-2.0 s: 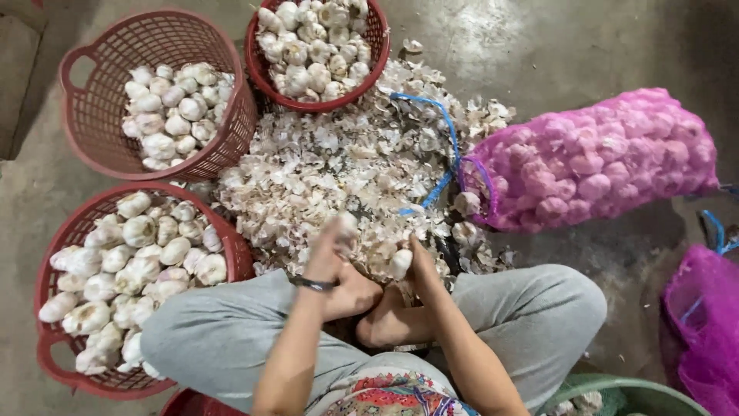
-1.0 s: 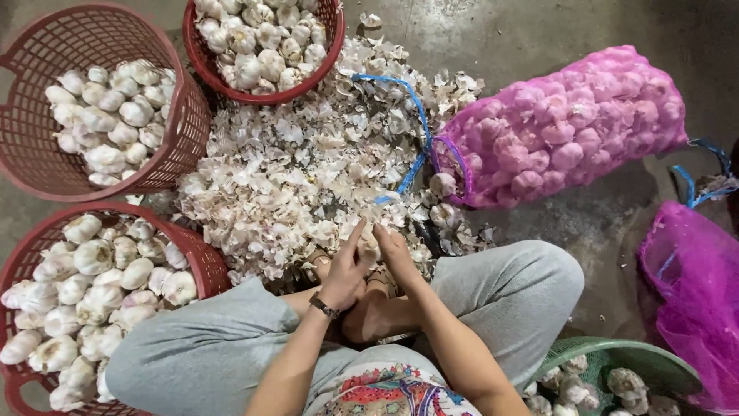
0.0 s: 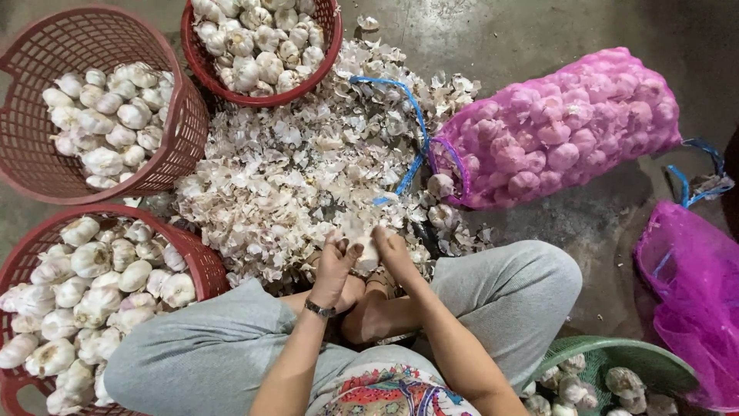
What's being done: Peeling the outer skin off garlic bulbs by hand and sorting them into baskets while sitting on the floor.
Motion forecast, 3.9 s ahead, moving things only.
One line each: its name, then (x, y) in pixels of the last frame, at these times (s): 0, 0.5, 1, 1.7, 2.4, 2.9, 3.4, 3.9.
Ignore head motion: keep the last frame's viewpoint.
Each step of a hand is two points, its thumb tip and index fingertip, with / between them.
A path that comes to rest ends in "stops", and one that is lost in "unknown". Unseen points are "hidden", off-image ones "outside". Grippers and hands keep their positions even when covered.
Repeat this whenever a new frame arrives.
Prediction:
white garlic bulb: (363, 245) (353, 244) (70, 120) (100, 134) stops
white garlic bulb: (441, 215) (441, 215) (411, 229) (369, 249) (363, 255) (358, 234) (191, 135) hidden
white garlic bulb: (440, 185) (440, 185) (440, 185) (440, 185) (440, 185) (440, 185) (441, 181) (398, 201)
left hand: (366, 244)/(357, 250) (353, 243)/(356, 226) (249, 217)/(264, 215) (382, 266)/(368, 228) (351, 248)/(354, 245) (368, 253)/(354, 221) (220, 166)/(221, 150) (360, 238)/(354, 220)
right hand: (373, 230)/(368, 242) (374, 242)/(374, 253) (417, 225)/(433, 214) (381, 224)/(373, 229) (347, 249)/(360, 236) (364, 229)/(361, 214) (419, 192)/(423, 176) (388, 197)/(394, 194)

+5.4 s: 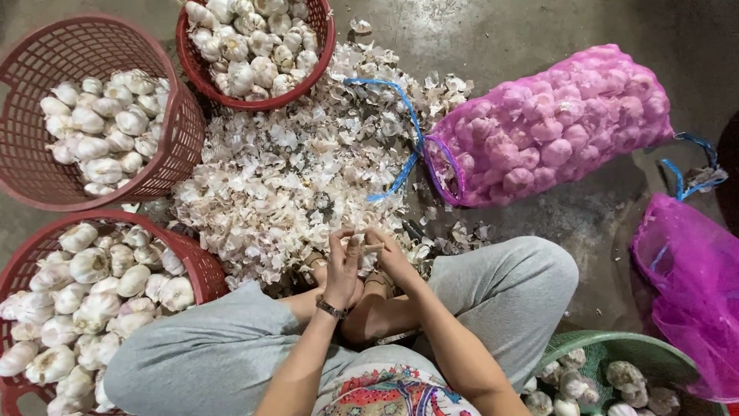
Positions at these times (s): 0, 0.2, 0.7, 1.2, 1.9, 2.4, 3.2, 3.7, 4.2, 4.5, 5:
white garlic bulb: (358, 244) (358, 251) (365, 259) (359, 248) hidden hidden hidden hidden hidden hidden hidden
white garlic bulb: hidden hidden hidden hidden (412, 188) (352, 228) (362, 244) (358, 241) (358, 238) (344, 241) (345, 243)
left hand: (355, 237)/(356, 230) (343, 236)/(350, 227) (344, 235)/(363, 229) (356, 227)/(359, 231) (328, 241)/(324, 228) (343, 242)/(343, 231) (372, 266)/(359, 226) (370, 264)/(349, 220) (339, 241)/(346, 234) (335, 231)/(344, 221) (344, 241)/(342, 227)
right hand: (370, 248)/(358, 240) (359, 248)/(351, 244) (371, 228)/(363, 241) (366, 250)/(358, 244) (421, 201)/(426, 187) (348, 240)/(350, 224) (367, 239)/(374, 252) (368, 229)/(356, 235) (363, 235)/(356, 233) (355, 253)/(348, 251) (353, 253)/(347, 251)

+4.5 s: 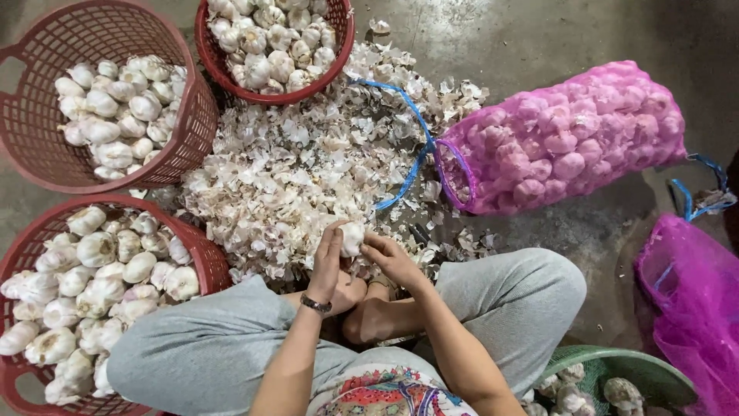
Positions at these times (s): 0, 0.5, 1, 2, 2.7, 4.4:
pink mesh sack of garlic: (561, 140) (561, 140) (561, 140) (561, 140) (561, 140) (574, 128)
left hand: (342, 227)/(352, 218) (351, 238)/(349, 224) (363, 245)/(356, 226) (340, 231)/(349, 244) (351, 231)/(352, 234) (327, 220)/(330, 207)
right hand: (361, 250)/(353, 248) (359, 251)/(352, 248) (367, 253)/(355, 246) (351, 259)/(354, 273) (351, 302)/(358, 316) (457, 155)/(448, 161)

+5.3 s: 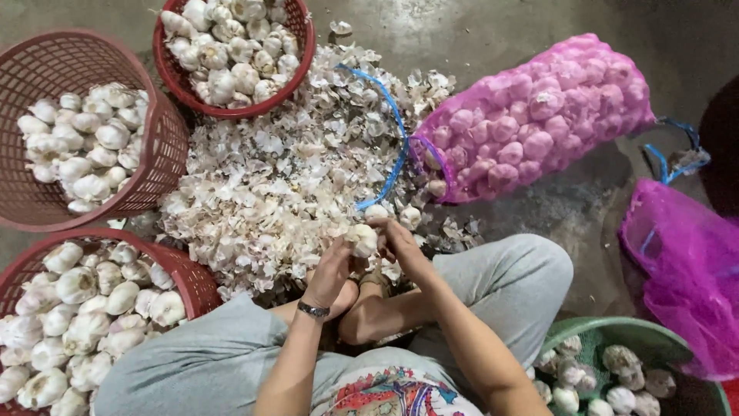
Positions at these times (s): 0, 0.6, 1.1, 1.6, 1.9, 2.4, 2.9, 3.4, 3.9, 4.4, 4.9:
white garlic bulb: (363, 239) (367, 250) (7, 140) (12, 150) (12, 150) (12, 150) (12, 150) (12, 150) (12, 150) hidden hidden
white garlic bulb: (409, 216) (409, 216) (399, 204) (357, 244) (356, 248) (292, 229) hidden hidden hidden hidden hidden
white garlic bulb: (376, 215) (376, 215) (376, 215) (376, 215) (376, 215) (376, 215) (358, 216) (351, 247) (355, 251) (33, 154) (31, 142)
white garlic bulb: (436, 187) (436, 187) (436, 187) (436, 187) (436, 187) (436, 187) (436, 187) (436, 187) (436, 187) (398, 208) (360, 228)
left hand: (344, 248)/(351, 235) (354, 250)/(351, 242) (277, 221)/(287, 210) (358, 257)/(347, 223) (346, 249)/(349, 234) (293, 222)/(286, 223) (319, 247)/(316, 237) (345, 242)/(343, 235) (339, 237)/(350, 230) (181, 221)/(194, 204) (359, 251)/(345, 220)
right hand: (387, 225)/(367, 220) (368, 228)/(366, 236) (375, 219)/(383, 203) (367, 229)/(359, 226) (363, 231)/(355, 231) (365, 248)/(361, 233) (340, 224)/(359, 209) (355, 237)/(347, 240) (365, 228)/(360, 245) (430, 191)/(435, 189) (362, 205)/(360, 222)

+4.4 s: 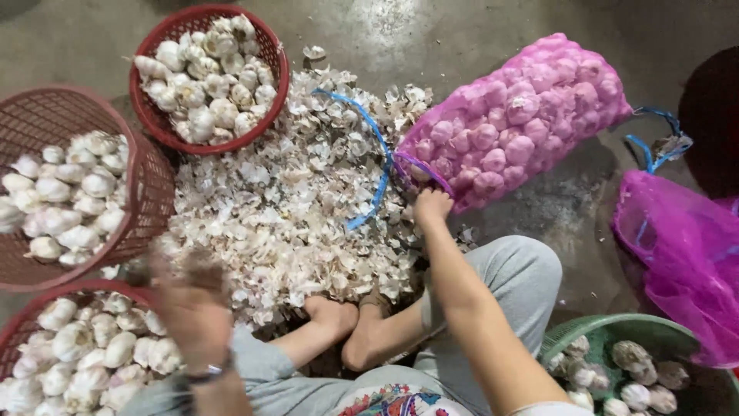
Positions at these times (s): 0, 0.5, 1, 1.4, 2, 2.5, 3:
white garlic bulb: (385, 222) (349, 246) (343, 263) (344, 267) (331, 262) (335, 284) (340, 273)
left hand: (161, 264)/(175, 244) (349, 270)/(333, 240) (342, 271)/(343, 256) (360, 272)/(352, 269) (337, 270)/(336, 266) (330, 264)/(331, 295) (337, 271)/(336, 266)
right hand: (419, 199)/(424, 197) (350, 223)/(350, 239) (350, 259)/(331, 249) (358, 246)/(354, 267) (349, 252)/(340, 246) (335, 274)/(331, 266) (346, 257)/(344, 262)

